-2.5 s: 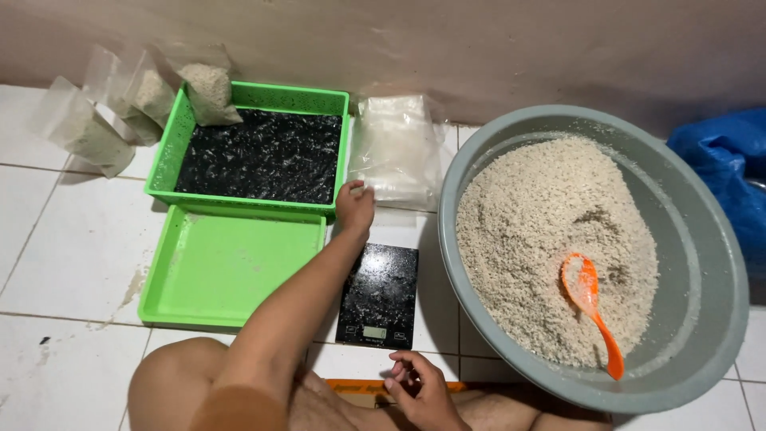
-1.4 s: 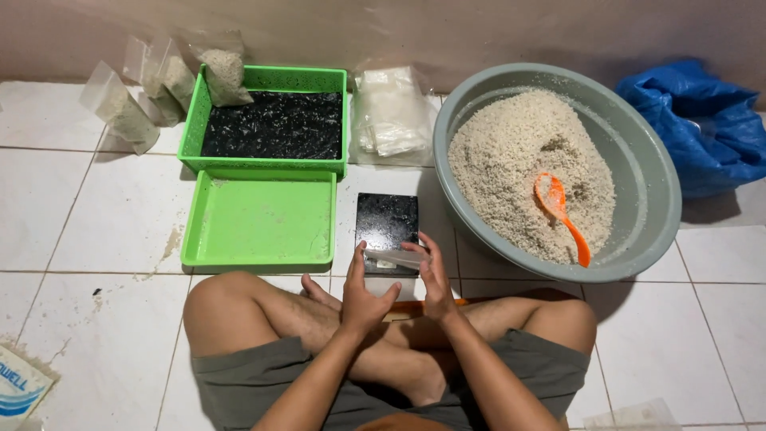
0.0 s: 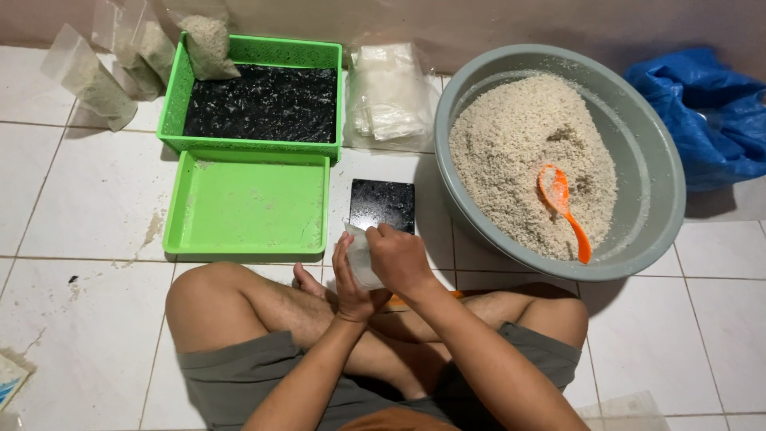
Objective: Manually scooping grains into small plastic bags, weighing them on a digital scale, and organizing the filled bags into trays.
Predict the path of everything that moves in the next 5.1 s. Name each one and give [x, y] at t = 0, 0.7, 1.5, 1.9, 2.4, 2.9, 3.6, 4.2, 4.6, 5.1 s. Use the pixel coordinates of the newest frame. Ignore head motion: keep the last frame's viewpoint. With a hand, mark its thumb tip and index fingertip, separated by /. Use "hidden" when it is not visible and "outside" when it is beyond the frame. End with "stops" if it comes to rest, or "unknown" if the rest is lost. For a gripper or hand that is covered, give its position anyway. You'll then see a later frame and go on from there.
small clear plastic bag: [363, 260] [386, 230] [521, 175] [525, 175] [529, 174] [524, 175] [528, 171] [527, 173] stops
orange plastic scoop: [563, 206] [563, 212] [581, 218] [553, 224] [612, 195] [571, 170] [609, 232] [559, 233] [601, 212] [565, 170]
left hand: [399, 272]/[350, 238] [423, 246]/[370, 200] [515, 210]/[515, 145] [521, 211]/[515, 144] [520, 214]/[511, 139] [521, 211]/[507, 135] stops
right hand: [379, 241]/[375, 243] [571, 246]/[594, 234] [599, 224]/[601, 237] [569, 235]/[563, 242] [633, 210]/[633, 216] [584, 186]/[592, 196] [628, 242]/[633, 245] [575, 245]/[576, 248] [623, 231]/[626, 228] [585, 188]/[590, 189]

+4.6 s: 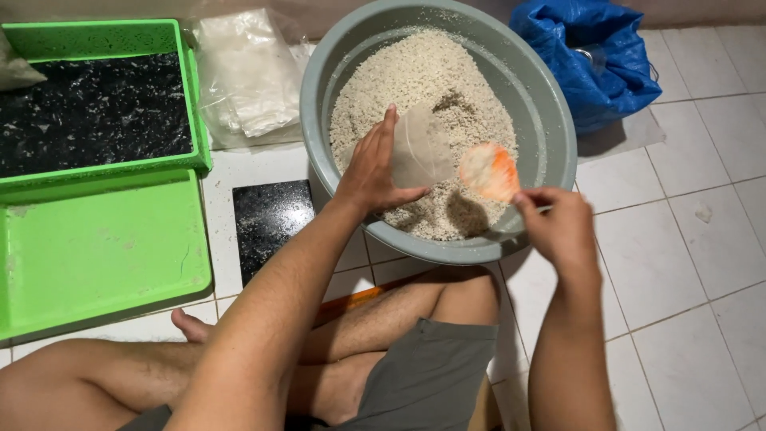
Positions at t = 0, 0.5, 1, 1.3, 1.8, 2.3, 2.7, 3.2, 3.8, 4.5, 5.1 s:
orange plastic scoop: [500, 182] [456, 145] [506, 158] [469, 177] [509, 163] [450, 148] [508, 142] [470, 221] [513, 187] [444, 148] [488, 179]
right hand: [522, 203]/[524, 198] [477, 168]/[483, 167] [524, 180]/[527, 177] [477, 196]/[478, 191] [525, 183]/[529, 175] [468, 170]/[471, 162] [532, 173]/[534, 162] [485, 230]/[486, 232] [536, 206]/[540, 202] [464, 173]/[470, 171] [508, 198]/[509, 194]

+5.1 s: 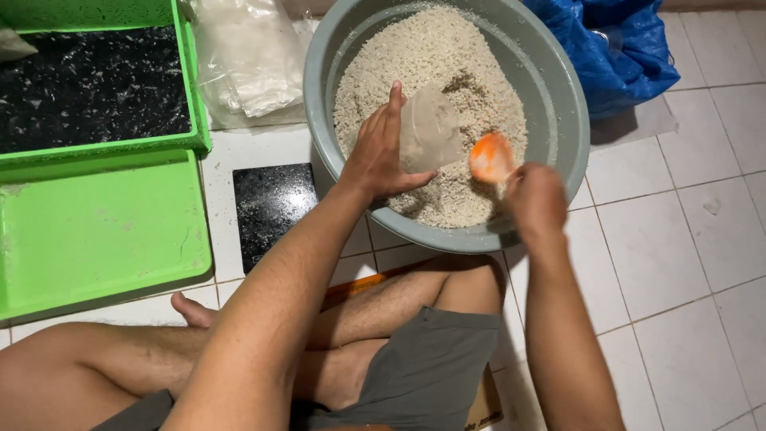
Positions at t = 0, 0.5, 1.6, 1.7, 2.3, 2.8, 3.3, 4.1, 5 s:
small clear plastic bag: [429, 132] [429, 131] [425, 128] [425, 128] [424, 129] [416, 130] [405, 134] stops
orange plastic scoop: [497, 165] [506, 162] [492, 171] [470, 182] [516, 152] [443, 125] [466, 193] [501, 150] [503, 128]
left hand: [434, 172]/[395, 84] [433, 171]/[393, 83] [431, 165]/[388, 82] [431, 165]/[388, 82] [427, 166]/[387, 80] [428, 164]/[383, 78] [415, 171]/[363, 88] [420, 169]/[373, 92] [421, 172]/[380, 95]
right hand: [516, 185]/[517, 181] [523, 182]/[526, 179] [513, 187]/[514, 187] [482, 207]/[483, 200] [539, 175]/[542, 167] [477, 150]/[473, 150] [486, 213]/[482, 206] [528, 179]/[529, 166] [530, 157]/[531, 146]

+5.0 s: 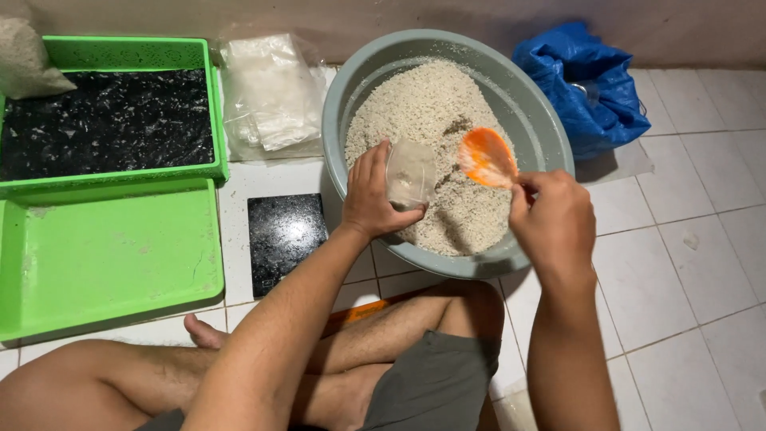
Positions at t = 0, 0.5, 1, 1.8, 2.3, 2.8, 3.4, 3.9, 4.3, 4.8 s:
orange plastic scoop: [497, 169] [463, 183] [504, 174] [433, 172] [512, 179] [485, 181] [492, 168] [434, 169] [471, 153] [453, 195]
left hand: [423, 207]/[388, 140] [424, 209]/[390, 143] [423, 207]/[390, 144] [422, 204]/[376, 135] [422, 202]/[374, 134] [424, 204]/[375, 135] [423, 201]/[373, 133] stops
right hand: [522, 194]/[521, 185] [474, 201]/[476, 196] [522, 198]/[524, 188] [457, 205]/[454, 193] [528, 199]/[529, 197] [494, 199]/[497, 193] [514, 193]/[516, 182] [458, 196]/[456, 189] [495, 180]/[491, 172] [461, 213]/[462, 206]

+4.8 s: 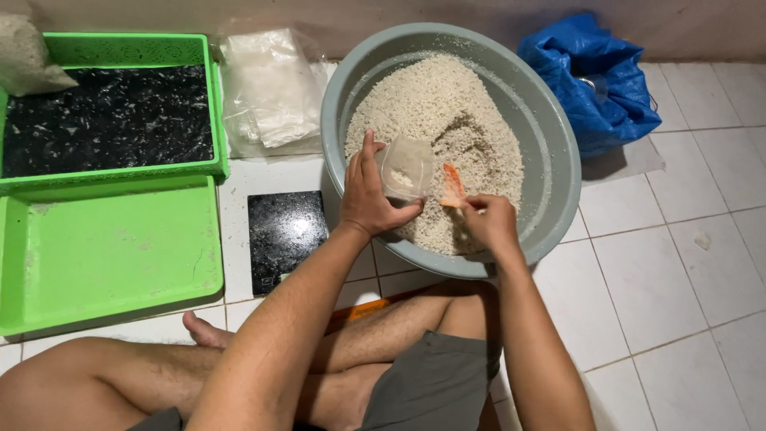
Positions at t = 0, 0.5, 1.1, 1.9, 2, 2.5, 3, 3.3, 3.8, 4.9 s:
orange plastic scoop: [456, 193] [492, 176] [432, 166] [469, 198] [475, 197] [450, 171] [468, 161] [487, 207] [494, 188] [489, 228]
left hand: [422, 199]/[370, 130] [424, 199]/[370, 131] [423, 201]/[370, 132] [422, 200]/[370, 132] [422, 200]/[370, 132] [421, 200]/[370, 133] [422, 200]/[369, 133] [422, 201]/[369, 132] [421, 199]/[370, 131] [419, 204]/[391, 131]
right hand: [464, 211]/[466, 204] [511, 200]/[514, 190] [461, 196]/[455, 186] [483, 219]/[485, 213] [492, 217]/[496, 209] [474, 197]/[474, 185] [496, 191]/[490, 179] [502, 223]/[502, 220] [510, 211]/[515, 203] [503, 245]/[507, 233]

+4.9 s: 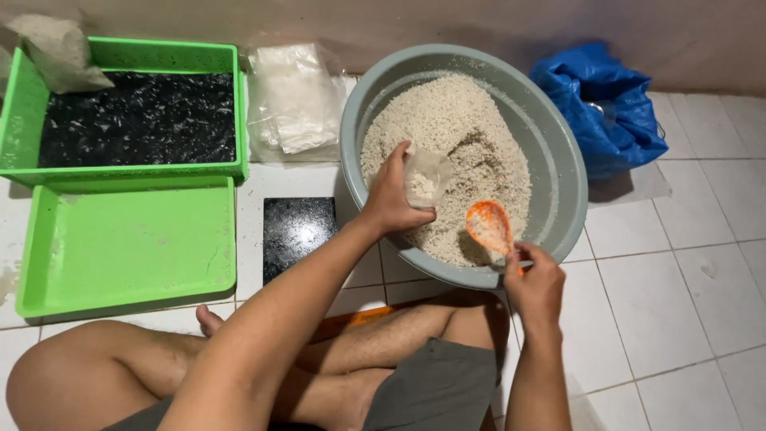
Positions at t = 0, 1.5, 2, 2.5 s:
small clear plastic bag: [426, 178] [297, 235] [293, 247] [292, 246]
orange plastic scoop: [499, 241] [473, 229] [476, 238] [476, 238]
left hand: [432, 214]/[408, 143] [282, 266]/[280, 206] [273, 244]/[273, 238] [261, 248]/[266, 236]
right hand: [513, 258]/[517, 247] [487, 238]/[498, 224] [321, 260]/[317, 250] [329, 249]/[324, 240]

